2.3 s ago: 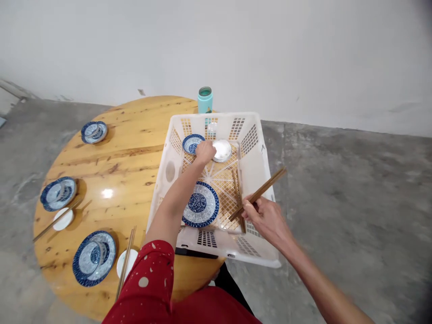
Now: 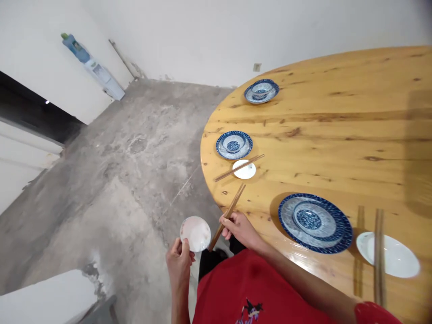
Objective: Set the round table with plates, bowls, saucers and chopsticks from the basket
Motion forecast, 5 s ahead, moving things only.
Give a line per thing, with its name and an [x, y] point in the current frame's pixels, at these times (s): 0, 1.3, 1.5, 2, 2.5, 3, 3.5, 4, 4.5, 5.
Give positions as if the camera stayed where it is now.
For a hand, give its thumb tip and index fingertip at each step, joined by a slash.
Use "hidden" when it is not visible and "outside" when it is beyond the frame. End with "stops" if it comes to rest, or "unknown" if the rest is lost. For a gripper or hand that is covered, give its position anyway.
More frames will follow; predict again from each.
small white saucer: [196, 234] [175, 122] [185, 108] [229, 102] [247, 105] stops
pair of wooden chopsticks: [227, 217] [187, 129] [199, 117] [215, 117] [222, 102] [231, 95] [233, 95] [233, 95] [234, 97] [250, 95]
blue and white patterned plate: [261, 92] [261, 92] [261, 92] [261, 92] [261, 92] [266, 84] [267, 86] [270, 83] [269, 79] [269, 79]
left hand: [189, 239]/[187, 254] [173, 125]/[169, 130] [182, 111]/[177, 116] [226, 103]/[222, 105] [246, 106]/[242, 108] [256, 82]/[251, 85] [259, 84]/[256, 86] [261, 84]/[259, 87] [235, 92]/[232, 97] [232, 100]/[229, 100]
right hand: [221, 219]/[221, 224] [189, 129]/[189, 133] [198, 118]/[197, 121] [213, 117]/[210, 121] [222, 101]/[219, 109] [232, 93]/[227, 103] [235, 92]/[230, 103] [235, 93]/[230, 103] [235, 96]/[232, 104] [246, 99]/[243, 99]

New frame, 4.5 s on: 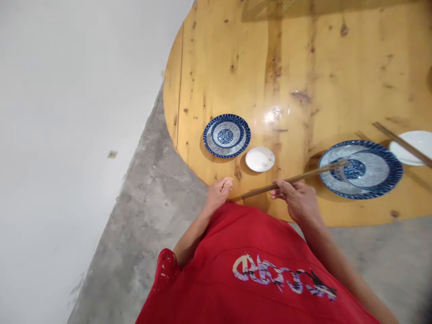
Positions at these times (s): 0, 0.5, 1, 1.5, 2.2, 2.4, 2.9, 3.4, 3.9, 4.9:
pair of wooden chopsticks: [289, 182] [265, 156] [260, 157] [255, 157] stops
left hand: [230, 181]/[234, 185] [254, 185]/[252, 189] [253, 183]/[249, 187] [246, 183]/[243, 185] [243, 181]/[242, 184] [244, 181]/[243, 183] [248, 177]/[245, 181] [229, 173]/[230, 177] [236, 168]/[238, 169] outside
right hand: [274, 181]/[275, 183] [257, 163]/[259, 167] [266, 163]/[269, 158] [263, 164]/[262, 164] [262, 164]/[262, 162] [262, 164]/[261, 163] [262, 164]/[262, 163] [280, 172]/[279, 176] [287, 203]/[281, 203] outside/[409, 290]

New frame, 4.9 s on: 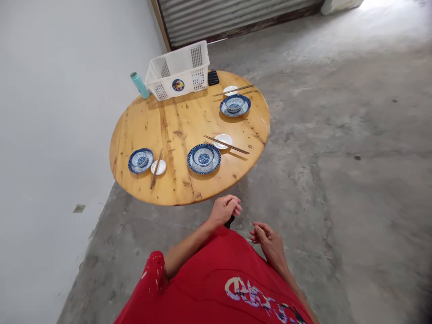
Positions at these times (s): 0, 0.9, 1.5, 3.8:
left hand: [237, 201]/[241, 205] [237, 145]/[242, 151] [235, 146]/[240, 151] [227, 149]/[230, 158]
right hand: [254, 227]/[253, 226] [273, 163]/[271, 167] [266, 157]/[265, 159] [279, 139]/[277, 145]

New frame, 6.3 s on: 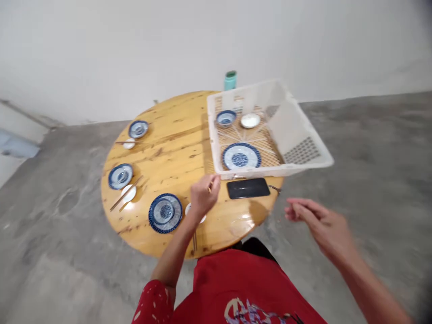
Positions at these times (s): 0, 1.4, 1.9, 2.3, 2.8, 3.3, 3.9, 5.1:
blue and white patterned plate: [241, 158] [253, 135] [266, 151] [226, 235] outside [95, 315] [66, 269] [75, 173]
left hand: [218, 179]/[221, 180] [228, 132]/[229, 134] [238, 162]/[241, 175] [199, 246]/[209, 252] outside outside [38, 288]/[60, 276] [63, 171]/[70, 176]
right hand: [292, 206]/[289, 204] [275, 131]/[270, 135] [281, 134]/[288, 143] unknown

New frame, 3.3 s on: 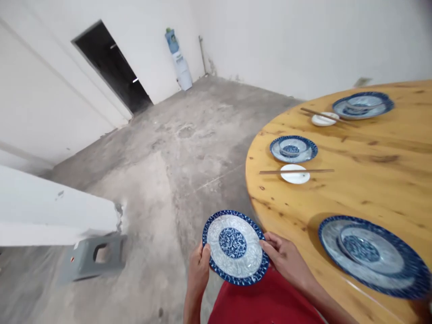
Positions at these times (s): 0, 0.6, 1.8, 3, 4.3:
blue and white patterned plate: [234, 246] [206, 177] [240, 105] [352, 52] outside
left hand: [210, 242]/[215, 249] [191, 173]/[196, 176] [234, 97]/[233, 105] [359, 37]/[346, 49] outside
right hand: [257, 241]/[267, 252] [220, 171]/[224, 178] [250, 107]/[249, 113] [352, 57]/[341, 66] outside

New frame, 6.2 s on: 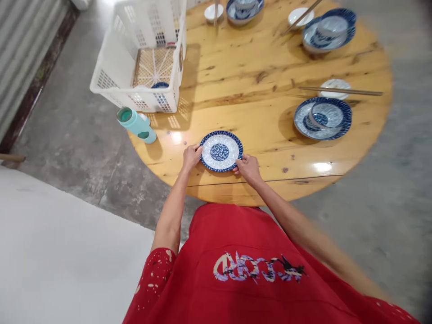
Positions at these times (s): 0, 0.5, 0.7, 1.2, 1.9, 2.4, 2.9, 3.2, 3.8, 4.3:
left hand: [202, 147]/[197, 154] [185, 154]/[188, 159] [172, 168]/[176, 168] [208, 157]/[206, 162] [209, 165]/[210, 168] [206, 167]/[208, 170] stops
right hand: [235, 161]/[236, 161] [252, 166]/[253, 172] [264, 181]/[266, 185] [260, 176]/[257, 180] [259, 180]/[259, 183] [254, 180]/[254, 182] [237, 170]/[236, 174] [231, 167]/[231, 171] stops

